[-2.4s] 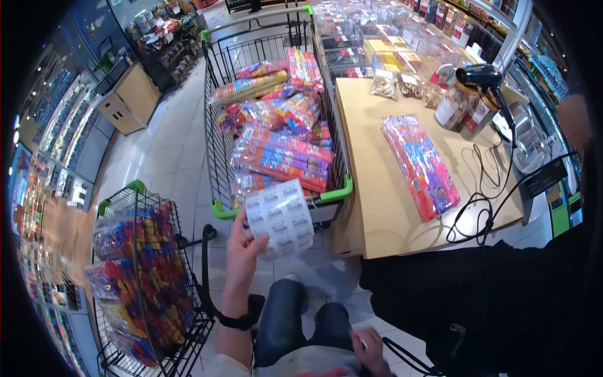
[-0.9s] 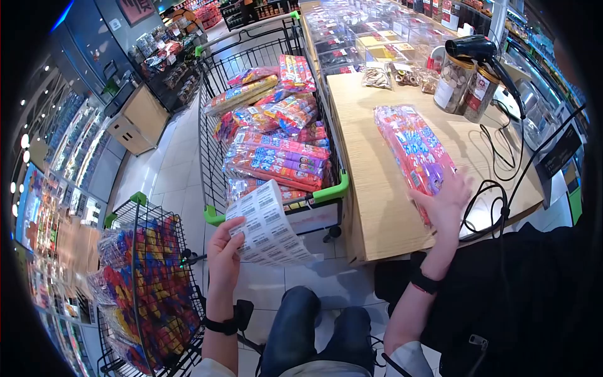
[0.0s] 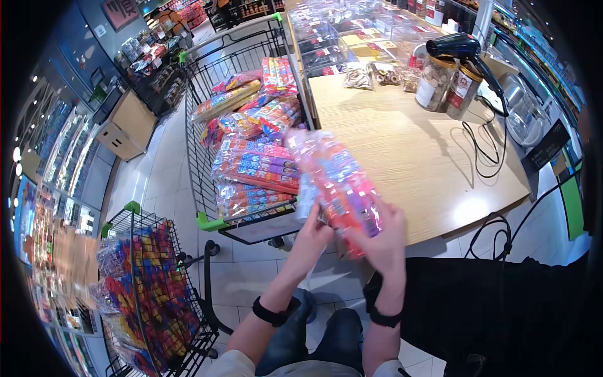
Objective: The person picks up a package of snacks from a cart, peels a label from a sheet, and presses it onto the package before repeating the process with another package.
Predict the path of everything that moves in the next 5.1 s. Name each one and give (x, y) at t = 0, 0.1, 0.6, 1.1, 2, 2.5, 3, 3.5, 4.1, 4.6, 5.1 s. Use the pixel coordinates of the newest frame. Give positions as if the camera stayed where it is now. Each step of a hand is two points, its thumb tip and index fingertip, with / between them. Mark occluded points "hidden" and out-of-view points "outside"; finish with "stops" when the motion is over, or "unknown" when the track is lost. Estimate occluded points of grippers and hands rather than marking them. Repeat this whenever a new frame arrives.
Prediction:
white barcode label sheet: (306, 198) (316, 281) (272, 208) (250, 250) (254, 239) (268, 243) (271, 246) (268, 241) (271, 239) (269, 236) (267, 233)
pink and purple ice pop package: (336, 191) (325, 193) (328, 146) (323, 137) (317, 133) (314, 135) (312, 139) (314, 140) (321, 137) (322, 134) (317, 138)
left hand: (331, 226)/(320, 200) (334, 233)/(314, 200) (258, 258)/(251, 205) (227, 258)/(207, 235) (231, 256)/(220, 235) (249, 261)/(237, 242) (251, 264)/(238, 244) (248, 260)/(236, 240) (249, 257)/(237, 237) (246, 254)/(235, 233) (245, 252)/(234, 231)
right hand: (355, 225)/(379, 198) (342, 231)/(366, 208) (364, 180)/(351, 166) (362, 163)/(349, 151) (356, 160)/(337, 149) (356, 169)/(332, 159) (357, 173)/(333, 161) (361, 171)/(338, 160) (368, 167)/(344, 155) (372, 162)/(347, 149) (363, 161)/(343, 148)

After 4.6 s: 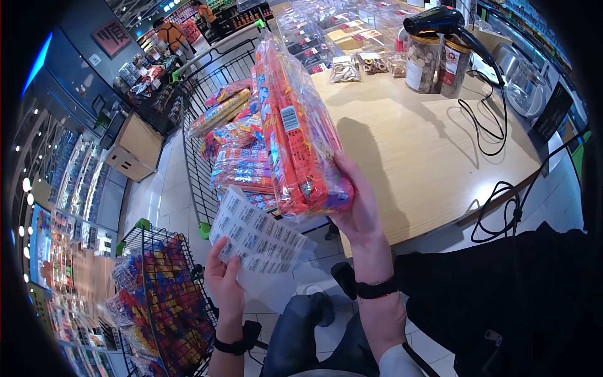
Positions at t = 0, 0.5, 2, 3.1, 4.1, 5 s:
white barcode label sheet: (258, 239) (256, 237) (245, 232) (248, 230) (259, 234) (266, 219)
pink and purple ice pop package: (301, 132) (298, 135) (291, 140) (305, 149) (314, 171) (320, 161)
left hand: (236, 258)/(225, 239) (235, 256)/(224, 237) (230, 251)/(219, 232) (235, 253)/(223, 231) (252, 256)/(240, 236) (261, 245)/(252, 222)
right hand: (343, 152)/(318, 142) (336, 152)/(317, 142) (328, 164)/(319, 147) (342, 180)/(333, 157) (343, 195)/(338, 173) (350, 189)/(345, 168)

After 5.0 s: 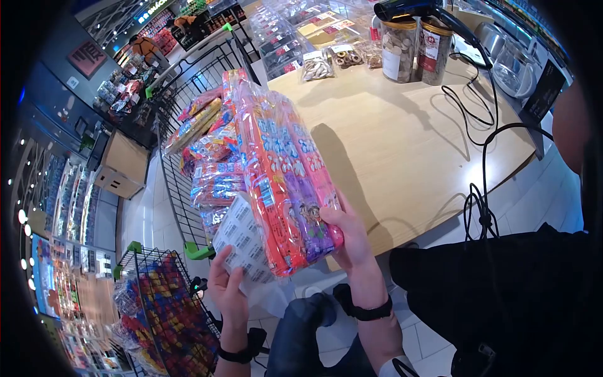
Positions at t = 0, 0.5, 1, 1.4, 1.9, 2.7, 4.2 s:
white barcode label sheet: (241, 243) (231, 253) (231, 250) (231, 253) (230, 258) (212, 258) (216, 264)
pink and purple ice pop package: (287, 179) (298, 179) (331, 177) (329, 180) (305, 181) (247, 162) (330, 191)
left hand: (240, 270)/(227, 247) (216, 277)/(202, 256) (215, 275)/(201, 252) unknown
right hand: (321, 209)/(317, 182) (331, 210)/(333, 180) (350, 209)/(358, 178) (345, 210)/(356, 182) (336, 204)/(338, 181) (305, 192)/(280, 163) (355, 220)/(360, 189)

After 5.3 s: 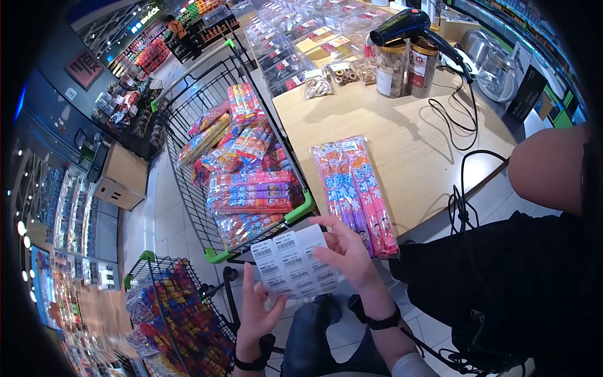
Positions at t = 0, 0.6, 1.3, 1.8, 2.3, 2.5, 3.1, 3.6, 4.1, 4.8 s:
white barcode label sheet: (295, 264) (294, 255) (261, 253) (264, 254) (267, 258) (263, 255) (254, 258) stops
left hand: (285, 298)/(243, 262) (289, 280)/(283, 262) (254, 274)/(248, 260) (258, 276)/(248, 260) (261, 278)/(249, 262) (258, 277)/(245, 259) (248, 279)/(239, 265) (247, 280)/(236, 264) (249, 276)/(237, 261) (248, 276)/(239, 261)
right hand: (315, 250)/(313, 221) (309, 242)/(309, 213) (358, 248)/(371, 219) (350, 256)/(363, 227) (354, 266)/(362, 232) (357, 265)/(358, 235) (357, 268)/(358, 245) stops

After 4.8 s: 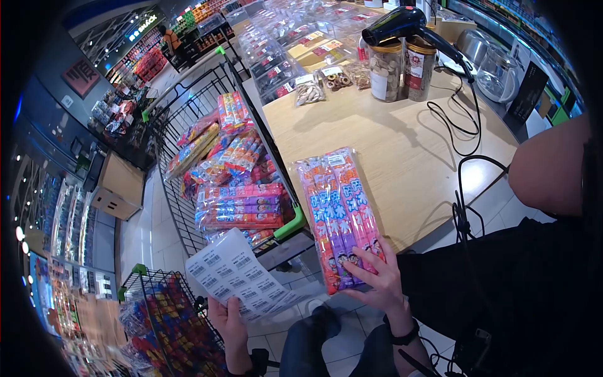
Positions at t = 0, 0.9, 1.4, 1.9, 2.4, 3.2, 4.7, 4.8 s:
white barcode label sheet: (236, 276) (244, 274) (246, 268) (232, 274) (221, 275) (209, 276) (206, 274) (203, 275)
pink and purple ice pop package: (339, 218) (340, 217) (343, 217) (338, 216) (321, 206) (329, 192) (279, 133) (274, 131)
left hand: (232, 298)/(223, 282) (238, 297)/(224, 279) (239, 291)/(229, 274) (227, 297)/(214, 278) (214, 298)/(202, 280) (206, 301)/(196, 284) (202, 299)/(193, 282) (199, 299)/(190, 283)
right hand: (346, 289)/(348, 265) (348, 288)/(349, 265) (376, 269)/(398, 246) (358, 247)/(375, 227) (333, 249)/(354, 205) (344, 212)/(376, 195) (324, 143)/(306, 143) (320, 141)/(305, 142)

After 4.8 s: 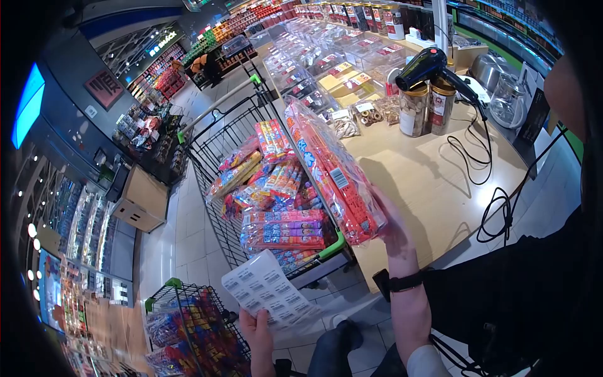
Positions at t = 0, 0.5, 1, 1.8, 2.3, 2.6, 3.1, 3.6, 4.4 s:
pink and purple ice pop package: (335, 174) (340, 174) (330, 178) (338, 180) (335, 182) (337, 181) (338, 185) stops
left hand: (261, 310)/(253, 297) (263, 309)/(254, 296) (263, 308)/(256, 296) (264, 316)/(254, 301) (263, 317)/(253, 302) (265, 316)/(255, 302) (269, 317)/(261, 303) stops
right hand: (371, 184)/(359, 184) (375, 183)/(365, 182) (367, 182)/(358, 184) (378, 189)/(366, 188) (370, 189)/(360, 190) (374, 189)/(362, 188) (374, 192)/(364, 194) stops

